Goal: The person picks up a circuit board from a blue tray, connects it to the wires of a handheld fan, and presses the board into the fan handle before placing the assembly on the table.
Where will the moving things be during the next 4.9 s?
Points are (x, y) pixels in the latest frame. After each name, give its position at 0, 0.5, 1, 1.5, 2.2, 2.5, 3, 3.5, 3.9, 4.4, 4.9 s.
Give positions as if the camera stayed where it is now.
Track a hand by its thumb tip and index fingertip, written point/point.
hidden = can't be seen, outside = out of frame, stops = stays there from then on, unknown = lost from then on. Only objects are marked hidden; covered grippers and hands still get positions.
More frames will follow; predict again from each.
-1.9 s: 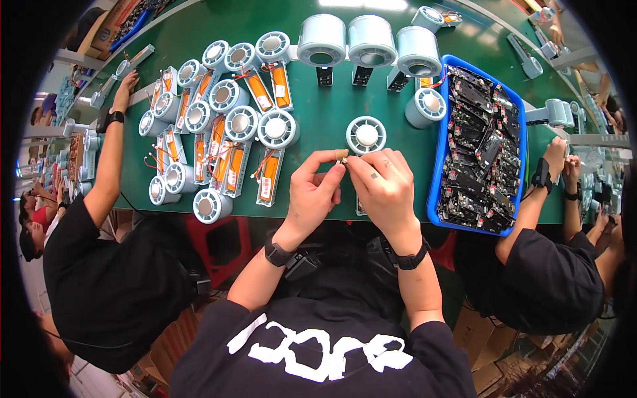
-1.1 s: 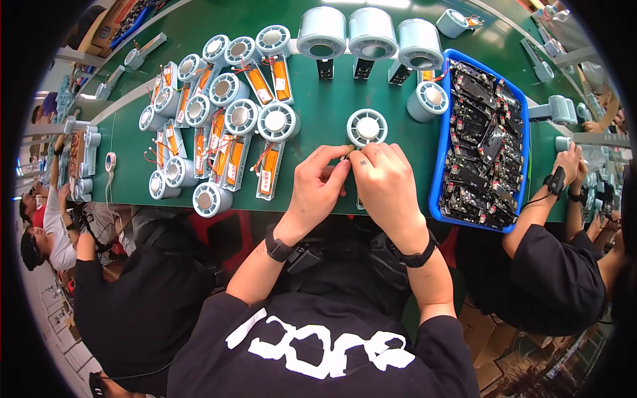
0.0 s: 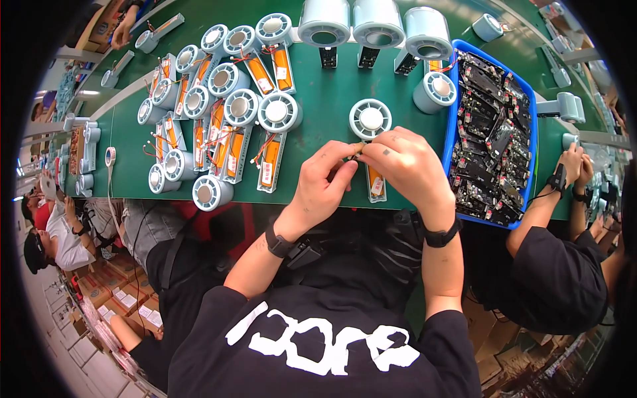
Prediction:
black circuit board: (352, 159) (368, 180) (396, 176) (404, 170) (405, 165) (395, 172) (390, 171) (394, 171) (396, 171) (391, 175) (402, 166)
left hand: (351, 164)/(361, 149) (355, 159)/(363, 136) (364, 164)/(370, 153) (362, 171)/(371, 162) (377, 174)/(380, 162) (378, 170)/(379, 162) (375, 173)/(376, 166) (382, 173)/(383, 163) (383, 171)/(389, 155) (379, 172)/(387, 158) (370, 171)/(380, 159)
right hand: (368, 163)/(368, 151) (380, 169)/(384, 143) (379, 175)/(386, 161) (382, 166)/(392, 156) (397, 173)/(399, 148) (390, 182)/(398, 160) (387, 180)/(392, 164) (384, 180)/(395, 165) (385, 181)/(395, 165) (383, 186)/(391, 172) (391, 175)/(407, 160)

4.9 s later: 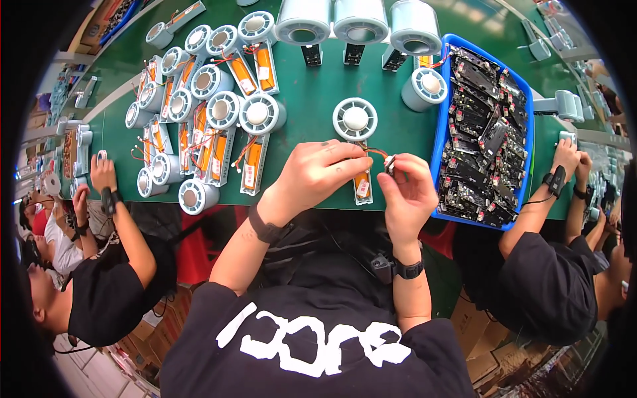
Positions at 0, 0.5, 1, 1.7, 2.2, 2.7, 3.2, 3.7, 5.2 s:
left hand: (357, 172)/(366, 160) (361, 168)/(364, 159) (361, 166)/(365, 158) (363, 167)/(367, 160) (366, 165)/(366, 159) (368, 168)/(370, 158) (368, 167)/(367, 160) (370, 167)/(365, 160) (363, 171)/(368, 158)
right hand: (379, 176)/(394, 160) (369, 178)/(380, 165) (376, 176)/(383, 162) (379, 174)/(387, 160) (379, 177)/(385, 161) (380, 176)/(386, 159) (381, 175)/(386, 158) (384, 174)/(387, 158) (378, 176)/(382, 159)

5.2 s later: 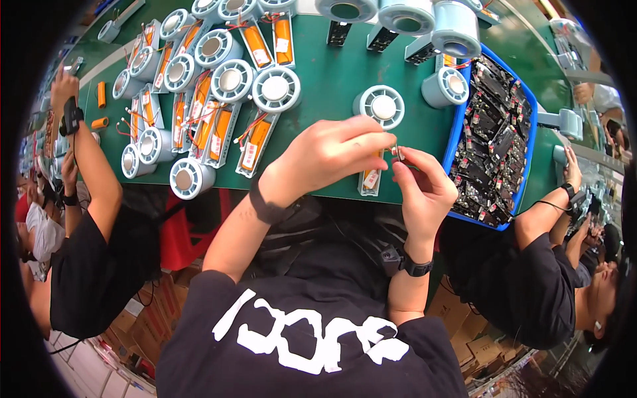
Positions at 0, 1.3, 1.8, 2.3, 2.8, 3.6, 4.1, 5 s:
light blue handheld fan: (379, 121) (379, 121) (382, 127) (382, 130) (381, 132) (379, 134) (377, 139) (477, 161)
black circuit board: (399, 155) (464, 200) (458, 187) (447, 189) (407, 202) (383, 195) (383, 206) hidden
left hand: (378, 161)/(386, 149) (357, 147)/(367, 137) (354, 163)/(374, 133) (349, 163)/(367, 131) (348, 169)/(352, 150) (343, 171)/(345, 162) (339, 163)/(344, 157) (328, 161)/(328, 161)
right hand: (391, 167)/(397, 151) (378, 154)/(386, 143) (379, 154)/(391, 140) (382, 165)/(389, 145) (372, 159)/(380, 141) (365, 161)/(377, 141) (367, 159)/(385, 136) (424, 169)/(456, 161)

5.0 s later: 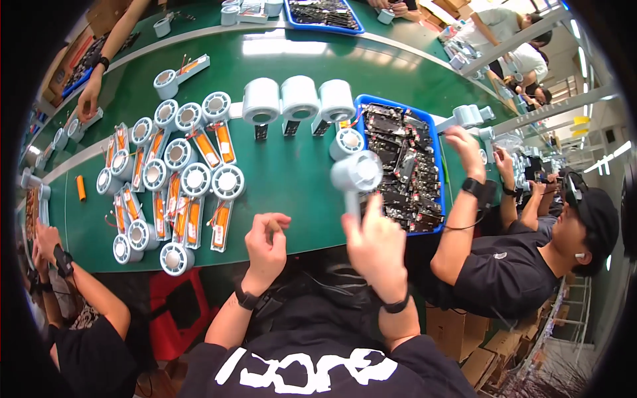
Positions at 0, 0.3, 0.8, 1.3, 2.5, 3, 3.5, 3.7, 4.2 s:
light blue handheld fan: (357, 183) (399, 58) (366, 66) (457, 100) stops
black circuit board: hidden hidden (368, 73) (404, 84) (404, 84) (404, 84) (404, 84) hidden hidden
light blue handheld fan: (346, 139) (346, 139) (346, 139) (348, 133) (322, 211) (300, 206) stops
light blue handheld fan: (176, 79) (176, 79) (176, 79) (176, 79) (176, 79) (176, 79) (282, 52) (309, 49) (387, 90)
left hand: (278, 228)/(278, 227) (282, 222)/(280, 223) (299, 221)/(289, 225) (300, 222)/(291, 225) (300, 231)/(295, 218) (295, 234)/(279, 229) (295, 235)/(280, 226) (293, 236)/(279, 223) (287, 232)/(275, 218)
right hand: (349, 210)/(373, 195) (385, 71)/(403, 73) (365, 79)/(378, 80) (331, 147)/(362, 130) (347, 213)/(345, 189) (363, 60)/(356, 48) (309, 67)/(299, 57) (334, 61)/(326, 53) (382, 77)/(376, 74)

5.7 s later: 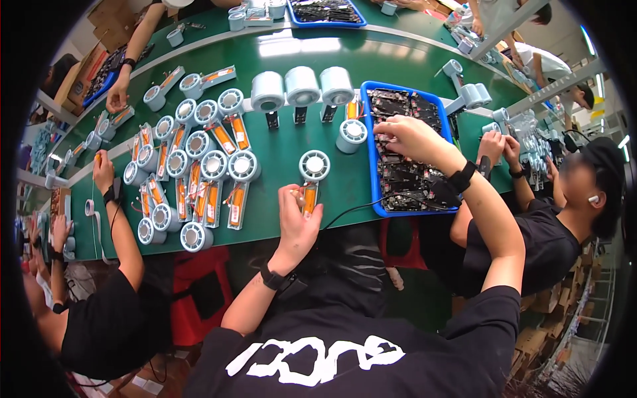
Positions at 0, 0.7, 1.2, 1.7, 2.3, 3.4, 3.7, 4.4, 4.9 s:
black circuit board: (384, 136) (317, 232) (280, 217) (305, 207) (292, 196) (293, 199) (293, 199) (302, 201) (297, 203)
left hand: (317, 206)/(301, 192) (296, 228)/(280, 217) (285, 224)/(288, 200) (296, 213)/(304, 192) (291, 205)/(296, 188) (290, 208)/(294, 191) (291, 208)/(295, 191) (293, 210)/(304, 195) (296, 207)/(302, 190)
right hand: (391, 146)/(381, 135) (327, 231)/(324, 218) (305, 205)/(303, 194) (316, 211)/(309, 202) (308, 197)/(304, 184) (308, 201)/(305, 196) (309, 201)/(306, 196) (312, 204)/(311, 195) (312, 197)/(310, 187)

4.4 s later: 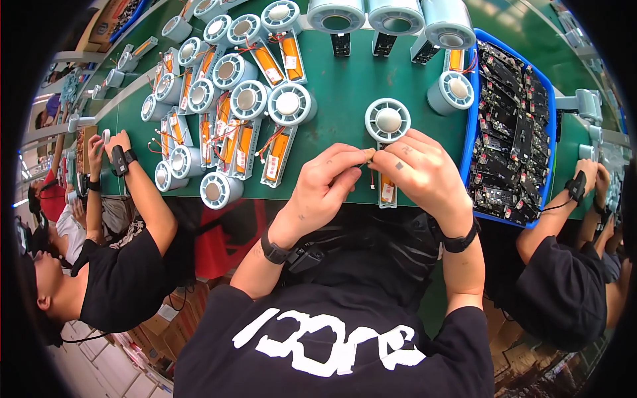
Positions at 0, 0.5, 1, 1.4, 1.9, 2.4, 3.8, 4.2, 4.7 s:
black circuit board: (366, 161) (359, 164) (414, 186) (419, 178) (413, 178) (414, 177) (409, 179) stops
left hand: (352, 170)/(371, 154) (357, 167)/(369, 147) (371, 179)/(384, 162) (393, 175)/(397, 163) (399, 176)/(400, 166) (398, 178)/(399, 168) (396, 180)/(395, 170) stops
right hand: (379, 168)/(380, 158) (381, 160)/(381, 149) (396, 190)/(411, 161) (407, 186)/(420, 163) (402, 189)/(416, 171) (404, 186)/(416, 169) (397, 186)/(410, 172) stops

